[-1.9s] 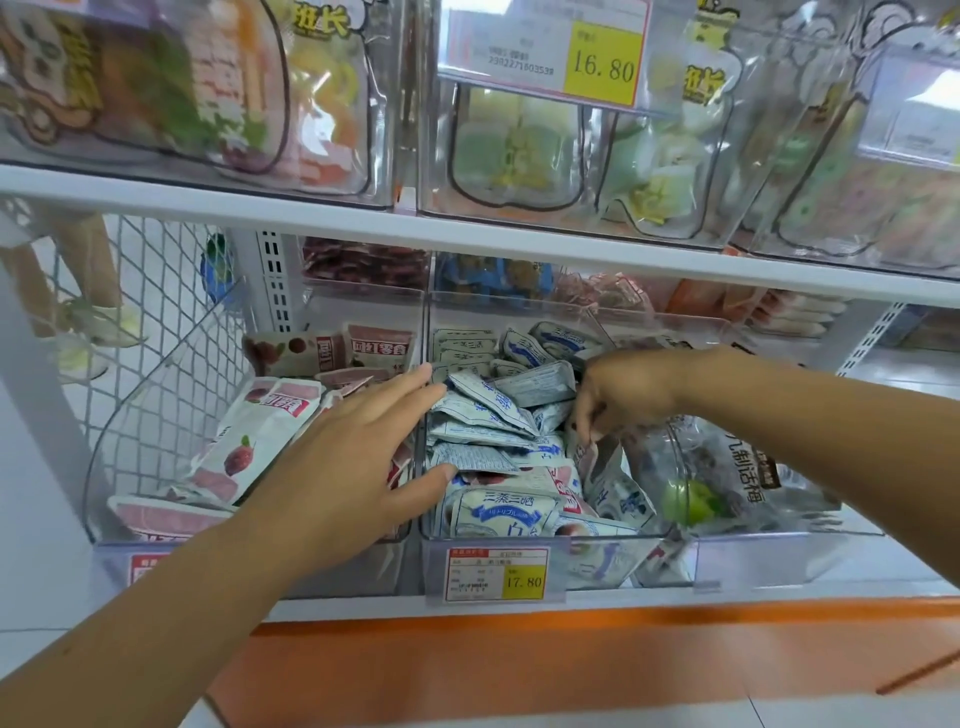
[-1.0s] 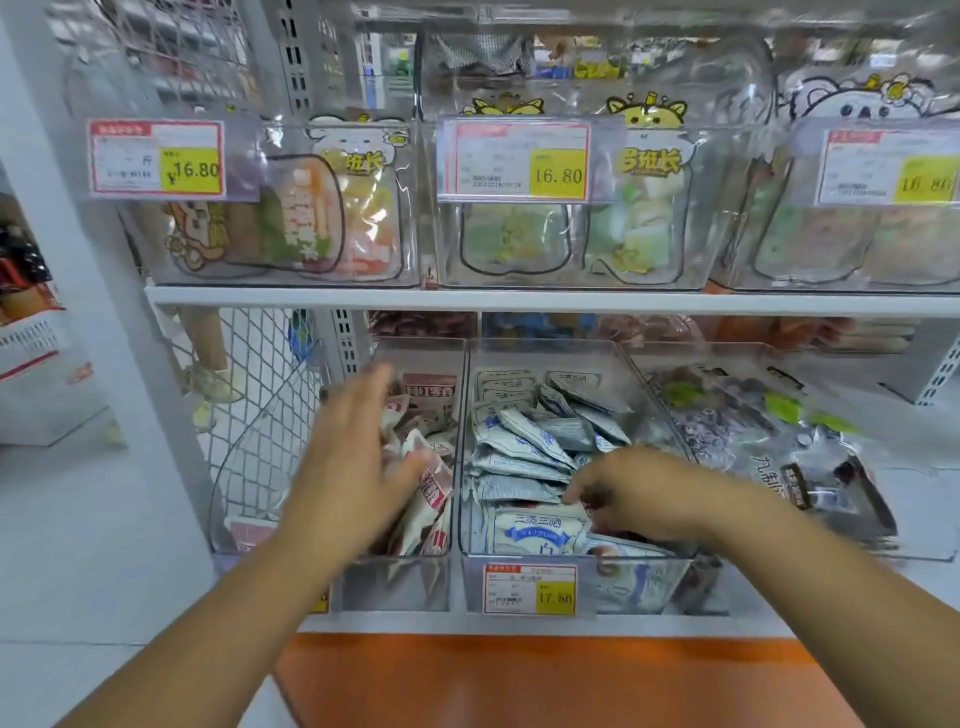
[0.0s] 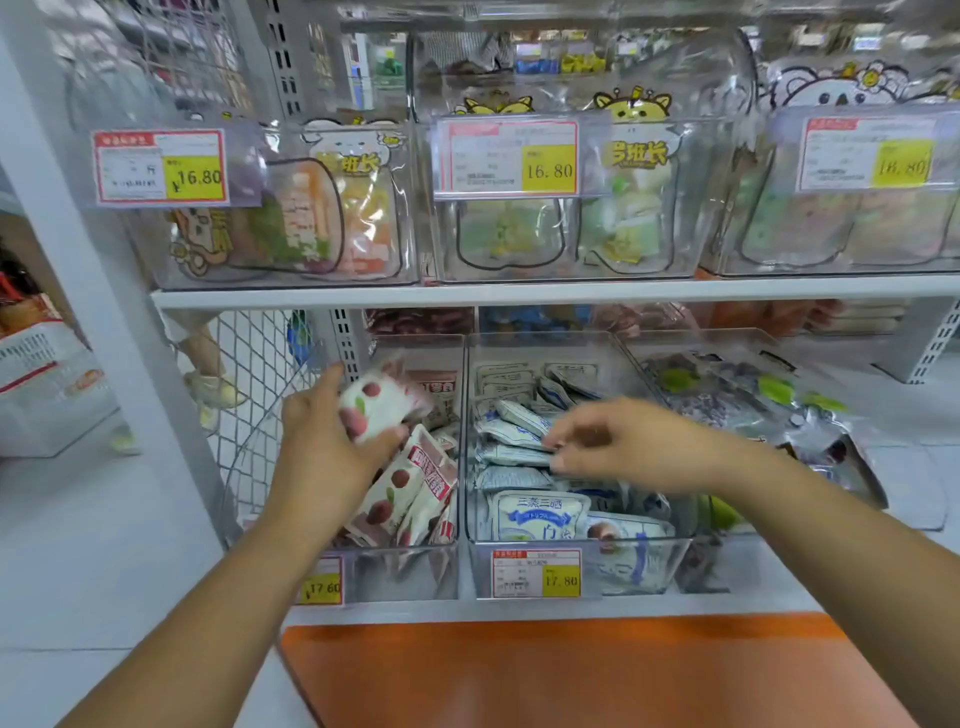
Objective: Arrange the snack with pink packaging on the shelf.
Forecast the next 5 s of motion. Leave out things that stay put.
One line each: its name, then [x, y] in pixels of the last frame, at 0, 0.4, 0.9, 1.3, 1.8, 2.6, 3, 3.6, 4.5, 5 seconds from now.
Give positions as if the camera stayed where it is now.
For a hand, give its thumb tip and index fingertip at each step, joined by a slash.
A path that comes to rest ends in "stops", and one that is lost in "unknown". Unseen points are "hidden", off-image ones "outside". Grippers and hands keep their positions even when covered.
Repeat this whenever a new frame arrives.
pink and white snack packet: [378, 404] [331, 467] stops
white and blue snack packet: [537, 516] [529, 493] [530, 518] [530, 518] [530, 518] [530, 518] [530, 518] [530, 518] hidden hidden
white and blue snack packet: hidden hidden [556, 439] [507, 430] [532, 420] [587, 435] [599, 433] [557, 409] stops
clear plum bag with green fruit print: [742, 503] [742, 503] [742, 503] [742, 503] [742, 503] [742, 503] [742, 503] [742, 503] [742, 503] [712, 407]
left hand: [402, 427]/[356, 370] [494, 485]/[490, 407] [497, 499]/[486, 409] [490, 476]/[481, 399] [488, 482]/[481, 403] [563, 431]/[588, 412] [603, 433]/[613, 400] [554, 399]/[573, 379] [656, 475]/[663, 443] [730, 475]/[695, 395]
right hand: [545, 464]/[535, 445] [530, 474]/[562, 478] [550, 447]/[569, 454] [497, 477]/[493, 407] [527, 415]/[522, 385] [642, 456]/[633, 402] [642, 455]/[631, 402] [651, 457]/[636, 407] [794, 497]/[780, 431] [726, 394]/[708, 380]

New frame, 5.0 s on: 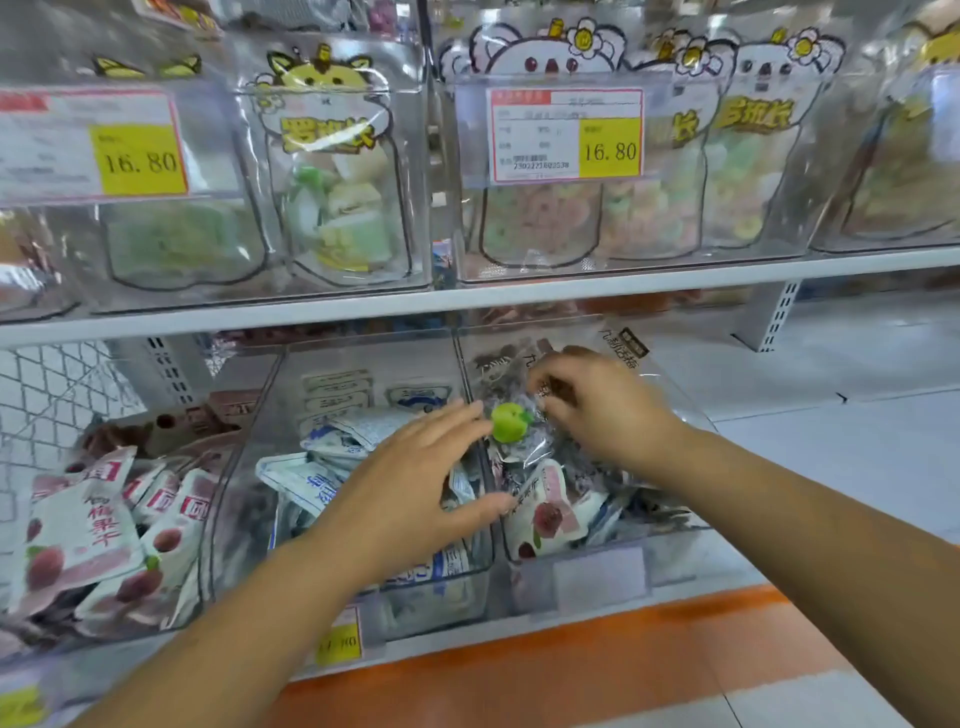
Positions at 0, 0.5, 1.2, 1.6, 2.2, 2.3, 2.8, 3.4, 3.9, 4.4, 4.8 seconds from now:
pink and white snack packet: [546, 510] [545, 516] [561, 445] [512, 448] [420, 469] [424, 469] [430, 477] [471, 419] [105, 477] stops
pink and white snack packet: hidden hidden [570, 536] [570, 536] [551, 521] [554, 519] [543, 525] [475, 488] [219, 417] [207, 437] [197, 452]
left hand: [514, 499]/[500, 404] [514, 562]/[498, 460] [546, 503]/[504, 392] [535, 484]/[510, 413] [439, 482]/[422, 440] [442, 484]/[428, 442] [440, 494]/[432, 456] [480, 502]/[452, 451] [76, 484]/[62, 466] [269, 472]/[245, 394] [517, 508]/[503, 419]
right hand: [540, 397]/[524, 381] [552, 514]/[545, 498] [596, 428]/[583, 371] [547, 396]/[532, 342] [591, 507]/[535, 482] [591, 498]/[525, 471] [547, 490]/[544, 490] [508, 439]/[510, 465] [225, 406]/[257, 409] [502, 412]/[479, 406] [555, 489]/[526, 487]

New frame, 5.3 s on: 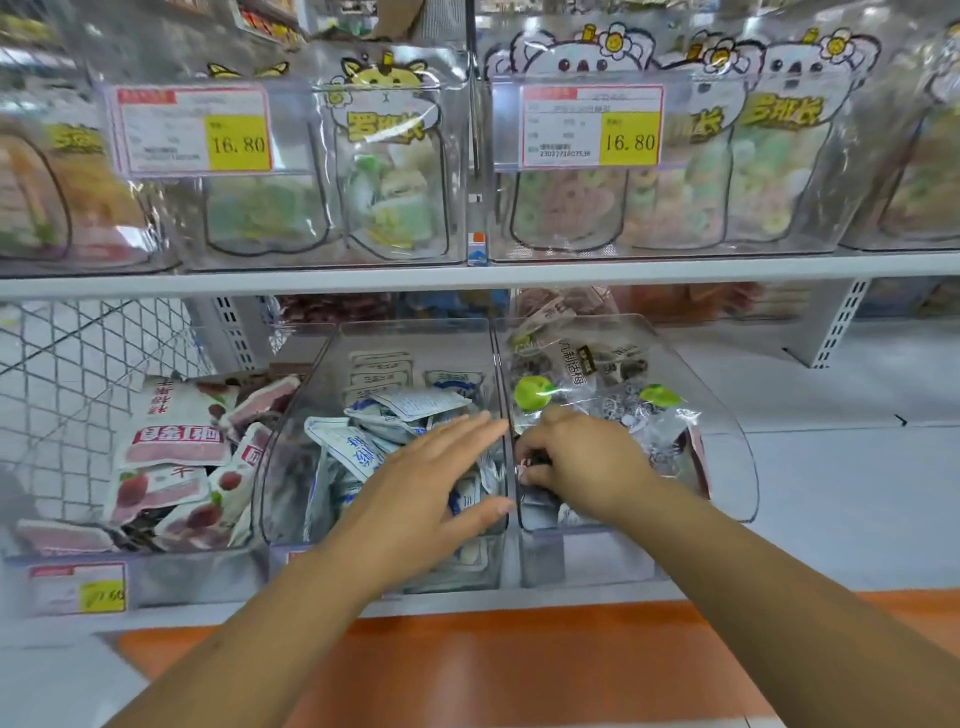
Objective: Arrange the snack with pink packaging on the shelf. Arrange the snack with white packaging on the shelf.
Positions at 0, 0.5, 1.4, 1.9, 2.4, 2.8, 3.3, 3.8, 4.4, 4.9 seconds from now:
pink and white snack packet: [525, 467] [569, 433] [247, 375] [236, 391] stops
white and blue snack packet: hidden hidden hidden [588, 501] [606, 485] [586, 440] [428, 432] [419, 439] stops
pink and white snack packet: hidden hidden hidden hidden hidden hidden hidden [693, 458] [699, 442] [426, 411]
left hand: [516, 499]/[512, 410] [544, 508]/[522, 397] [293, 356]/[279, 388] [524, 459]/[522, 392] [573, 528]/[564, 443] [562, 451]/[563, 414] [422, 422]/[379, 354] [559, 482]/[554, 416] [638, 514]/[614, 395] [411, 411]/[405, 388]
right hand: [516, 467]/[511, 447] [593, 382]/[589, 402] [487, 444]/[474, 405] [619, 508]/[605, 497] [626, 431]/[625, 455] [625, 377]/[605, 378] [636, 418]/[609, 398] [714, 479]/[670, 449] [717, 388]/[717, 389] [521, 432]/[521, 387]

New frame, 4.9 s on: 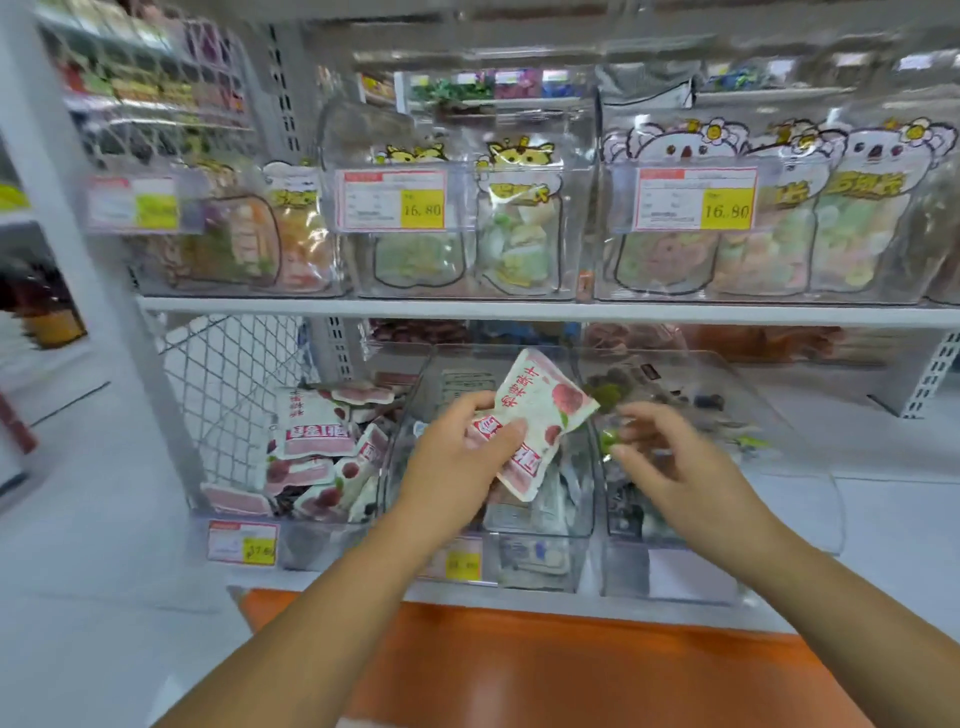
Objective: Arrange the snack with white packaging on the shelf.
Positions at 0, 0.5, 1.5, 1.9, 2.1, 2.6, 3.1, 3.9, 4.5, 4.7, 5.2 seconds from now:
pink and white snack packet: [530, 422] [356, 401] stops
pink and white snack packet: hidden hidden [628, 440] [628, 440] [642, 436] [702, 408] [393, 382] [334, 480] stops
white and blue snack packet: hidden hidden hidden hidden hidden hidden hidden hidden [613, 455] [603, 457] [621, 425]
left hand: [519, 420]/[512, 401] [344, 435]/[336, 407] [625, 472]/[616, 400] [625, 478]/[612, 403] [626, 481]/[611, 405] [641, 471]/[610, 385] [386, 377]/[365, 364] [531, 422]/[508, 357] [617, 481]/[607, 414] [617, 482]/[605, 412] [592, 456]/[579, 397]
right hand: [612, 446]/[611, 408] [560, 447]/[557, 411] [623, 491]/[610, 454] [651, 434]/[666, 378] [656, 413]/[682, 421] [728, 375]/[781, 405] [598, 429]/[598, 408] [659, 419]/[648, 394] [626, 439]/[610, 432] [598, 476]/[605, 449] [630, 429]/[615, 401]

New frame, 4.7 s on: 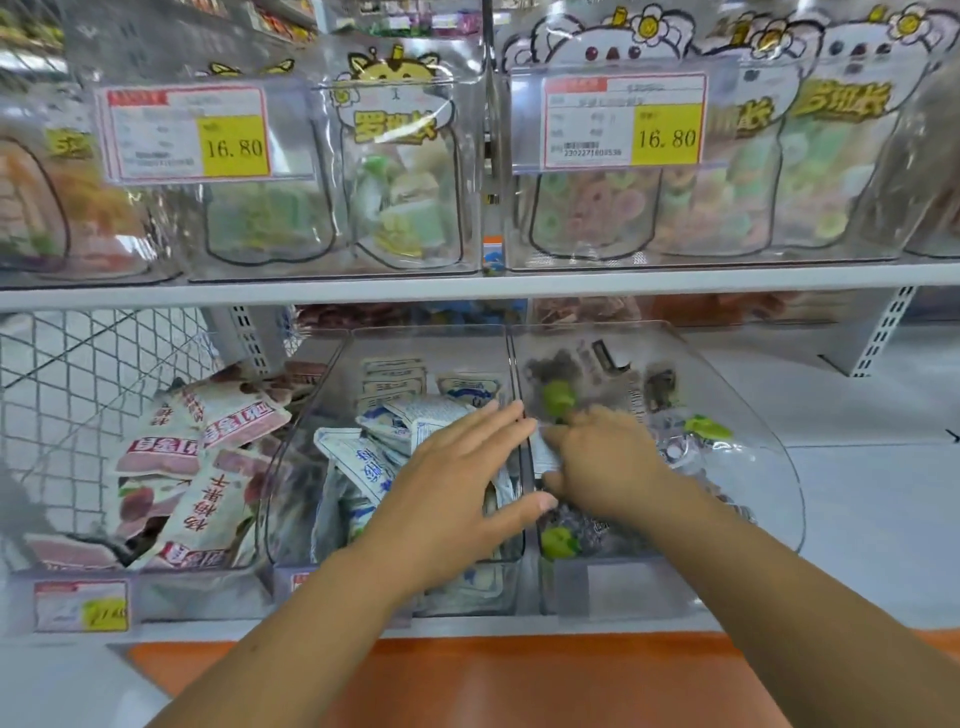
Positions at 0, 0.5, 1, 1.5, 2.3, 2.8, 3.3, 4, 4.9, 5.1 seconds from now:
white and blue snack packet: [543, 453] [560, 417] [548, 424] [377, 421] stops
white and blue snack packet: hidden hidden hidden hidden hidden hidden [738, 477] [738, 477] [700, 489] [708, 486]
left hand: [551, 493]/[538, 405] [520, 465]/[505, 390] [518, 436]/[519, 393] [562, 484]/[548, 398] [670, 497]/[681, 424] [623, 458]/[616, 441] [618, 451]/[622, 421] [602, 462]/[610, 433] [657, 500]/[685, 471] [665, 490]/[685, 485]
right hand: [539, 474]/[548, 440] [570, 421]/[554, 388] [602, 399]/[588, 368] [692, 453]/[670, 431] [712, 456]/[677, 386] [719, 448]/[703, 391] [725, 443]/[703, 399] [724, 444]/[700, 405] [721, 442]/[698, 406] [716, 436]/[698, 402]

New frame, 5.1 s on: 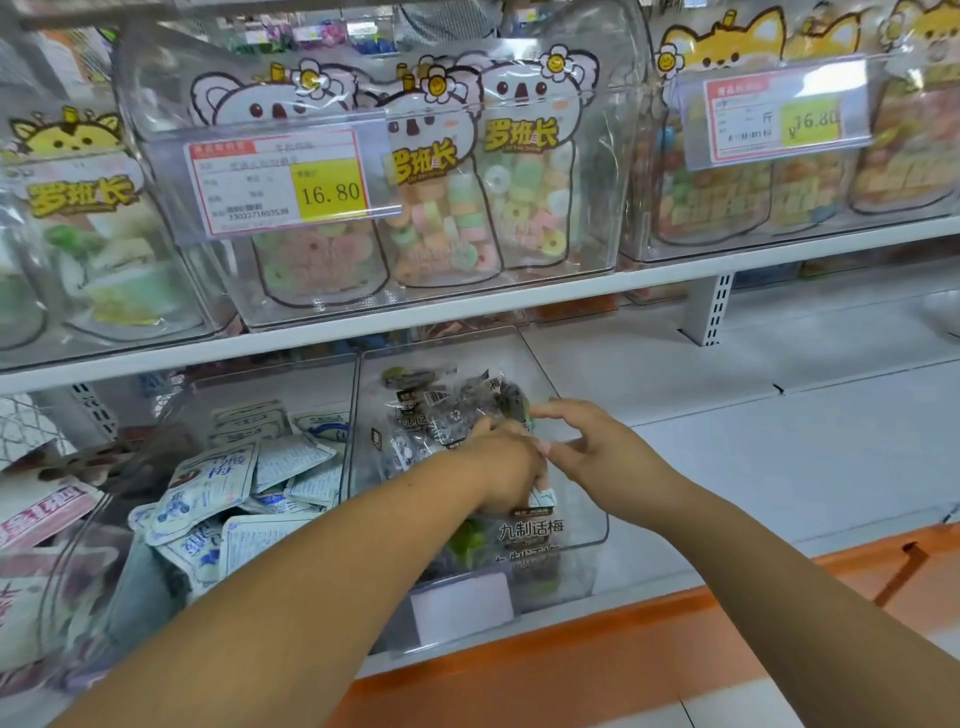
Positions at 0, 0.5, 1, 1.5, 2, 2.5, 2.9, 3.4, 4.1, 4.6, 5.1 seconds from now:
white and blue snack packet: [537, 488] [470, 412] [214, 510] [240, 506] [207, 472] stops
white and blue snack packet: hidden [526, 395] [439, 450] [295, 423] stops
left hand: [517, 493]/[539, 483] [472, 383]/[465, 375] [211, 425]/[206, 466] [242, 469]/[246, 439] [369, 495]/[365, 425] [359, 500]/[368, 428] [357, 502]/[362, 422] [356, 497]/[360, 421] [353, 499]/[360, 424] [348, 501]/[358, 425] [364, 530]/[356, 425]
right hand: [541, 438]/[526, 406] [526, 439]/[526, 414] [437, 431]/[434, 428] [375, 434]/[362, 403] [424, 509]/[421, 449] [413, 459]/[392, 398] [431, 475]/[468, 479] [432, 441]/[414, 385] [386, 405]/[397, 382] [454, 436]/[459, 446] [440, 535]/[418, 461]

